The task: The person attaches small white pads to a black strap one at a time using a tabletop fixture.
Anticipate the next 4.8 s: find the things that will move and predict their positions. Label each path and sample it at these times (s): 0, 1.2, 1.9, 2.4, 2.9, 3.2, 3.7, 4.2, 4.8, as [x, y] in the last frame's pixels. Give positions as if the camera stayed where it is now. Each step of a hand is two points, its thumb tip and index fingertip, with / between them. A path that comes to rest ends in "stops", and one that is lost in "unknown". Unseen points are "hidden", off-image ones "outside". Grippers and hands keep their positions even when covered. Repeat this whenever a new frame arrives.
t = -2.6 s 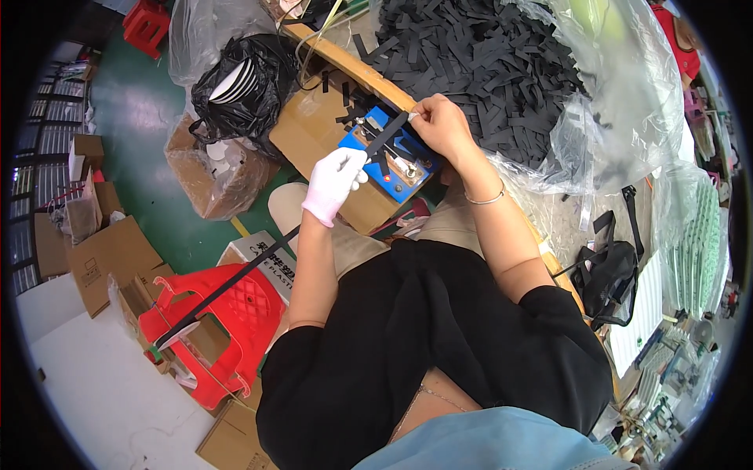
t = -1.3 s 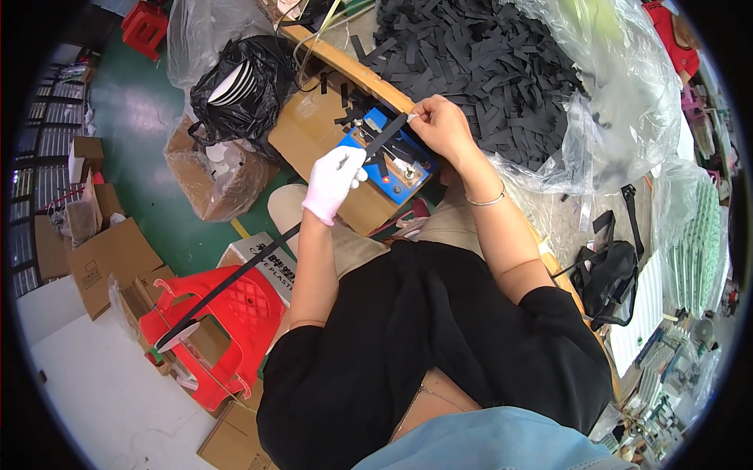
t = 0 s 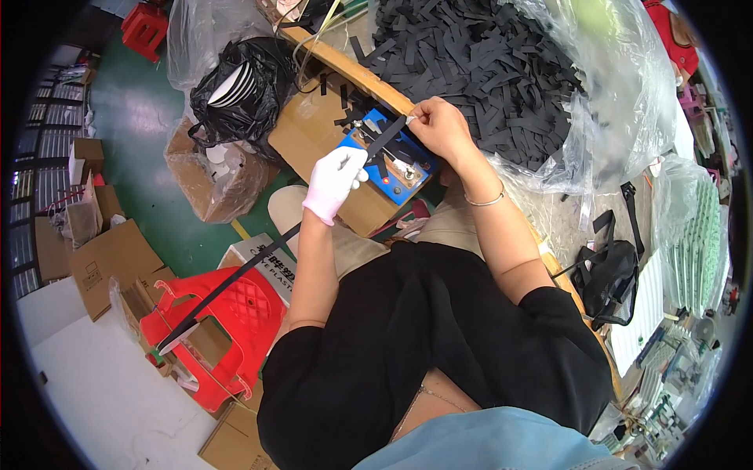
right hand: [413, 123]/[416, 122] [412, 122]/[415, 119] [415, 118]/[420, 117] [400, 134]/[402, 134] [415, 119]/[418, 118] [413, 121]/[417, 117] [439, 97]/[454, 86] [399, 132]/[401, 134] [416, 122]/[419, 120]

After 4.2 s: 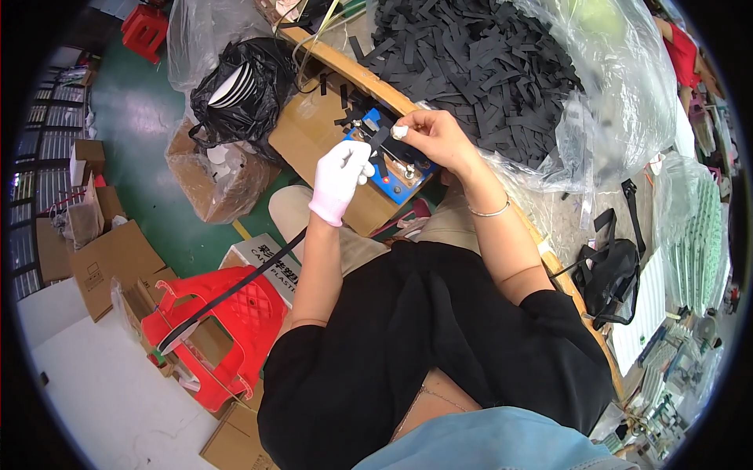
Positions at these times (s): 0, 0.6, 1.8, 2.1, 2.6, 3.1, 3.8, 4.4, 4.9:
right hand: [398, 132]/[400, 133] [415, 121]/[419, 120] [416, 121]/[419, 118] [414, 119]/[420, 117] [399, 130]/[402, 127] [426, 113]/[427, 101] [452, 100]/[453, 78] [417, 120]/[419, 118] [413, 119]/[418, 115]

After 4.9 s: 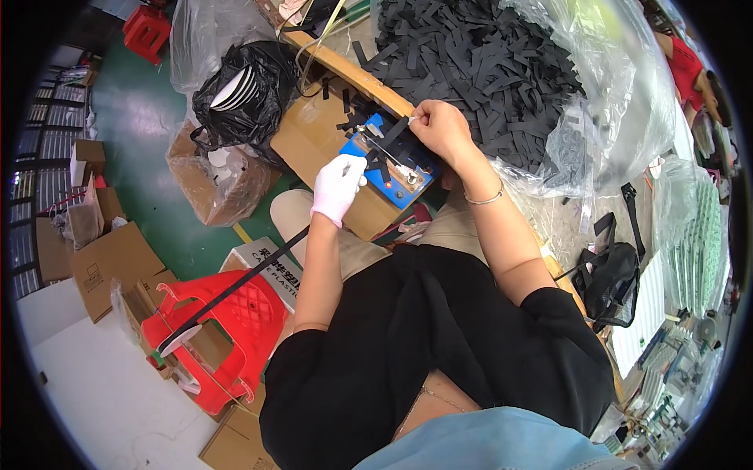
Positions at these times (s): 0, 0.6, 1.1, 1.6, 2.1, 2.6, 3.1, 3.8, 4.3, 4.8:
left hand: [364, 164]/[366, 168] [378, 151]/[381, 154] [363, 163]/[367, 165] [368, 151]/[374, 153] [368, 153]/[374, 155] [373, 156]/[377, 160] [363, 161]/[366, 171] [379, 148]/[384, 154] [365, 164]/[367, 169] [365, 151]/[370, 154]
right hand: [417, 124]/[422, 120] [406, 138]/[408, 138] [418, 124]/[423, 123] [411, 129]/[419, 128] [446, 108]/[450, 81] [415, 129]/[418, 125] [417, 122]/[422, 121] [408, 136]/[408, 135] [419, 124]/[423, 124] [408, 129]/[425, 129]

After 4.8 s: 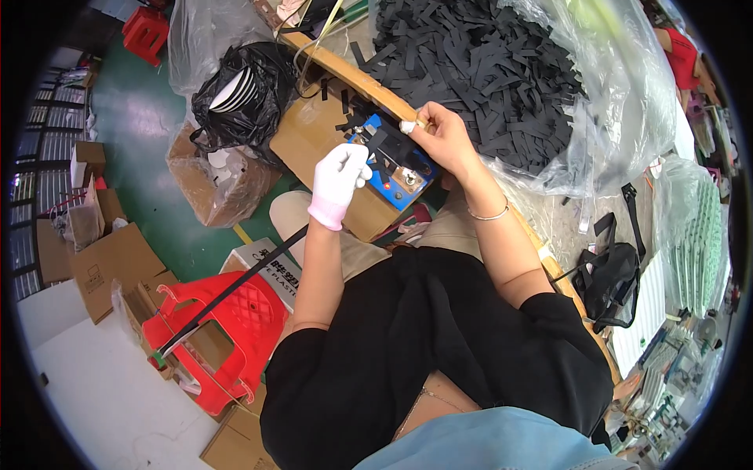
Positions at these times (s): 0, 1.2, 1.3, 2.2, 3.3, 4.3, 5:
left hand: [363, 152]/[368, 156] [362, 166]/[365, 171] [362, 166]/[365, 172] [367, 154]/[372, 157] [360, 166]/[364, 173] [359, 167]/[363, 170] [364, 155]/[369, 158]
right hand: [407, 130]/[424, 130] [417, 126]/[421, 124] [418, 124]/[421, 123] [469, 88]/[472, 77] [417, 123]/[421, 122] [418, 125]/[422, 124] [407, 131]/[408, 131]

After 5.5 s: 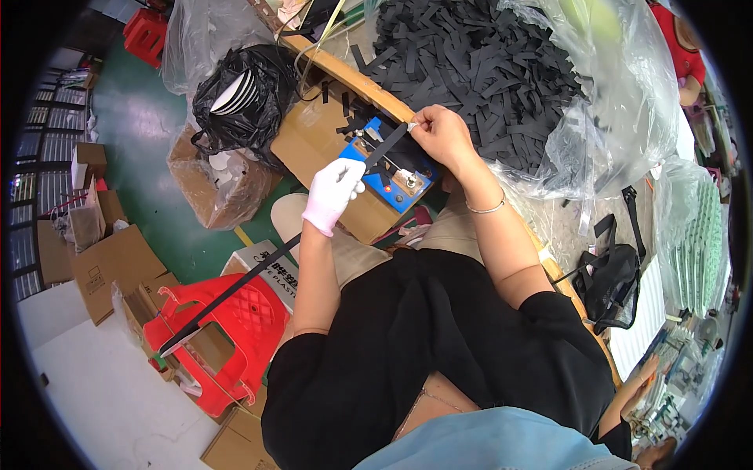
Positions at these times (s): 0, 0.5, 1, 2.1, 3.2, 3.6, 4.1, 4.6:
left hand: [361, 168]/[365, 172] [354, 171]/[356, 175] [374, 157]/[378, 159] [367, 157]/[372, 159] [357, 170]/[362, 172] [372, 158]/[376, 160] [359, 170]/[361, 175] [365, 159]/[370, 161]
right hand: [418, 130]/[419, 126] [416, 131]/[419, 127] [408, 139]/[410, 141] [404, 134]/[408, 136] [413, 131]/[416, 131] [406, 139]/[408, 138] [417, 128]/[422, 129] [403, 136]/[406, 137]

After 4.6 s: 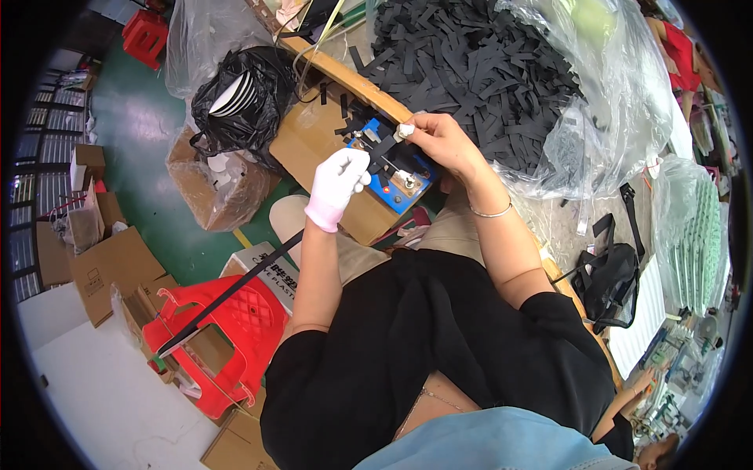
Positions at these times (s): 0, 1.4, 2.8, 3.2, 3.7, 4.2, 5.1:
left hand: [365, 159]/[369, 161] [368, 157]/[373, 160] [369, 157]/[373, 159] [360, 170]/[362, 175] [359, 164]/[364, 165] [363, 158]/[367, 160] [365, 170]/[368, 176]
right hand: [403, 136]/[405, 137] [405, 136]/[406, 137] [401, 139]/[401, 140] [418, 128]/[421, 126] [405, 136]/[407, 133] [455, 93]/[465, 85] [417, 133]/[418, 130]

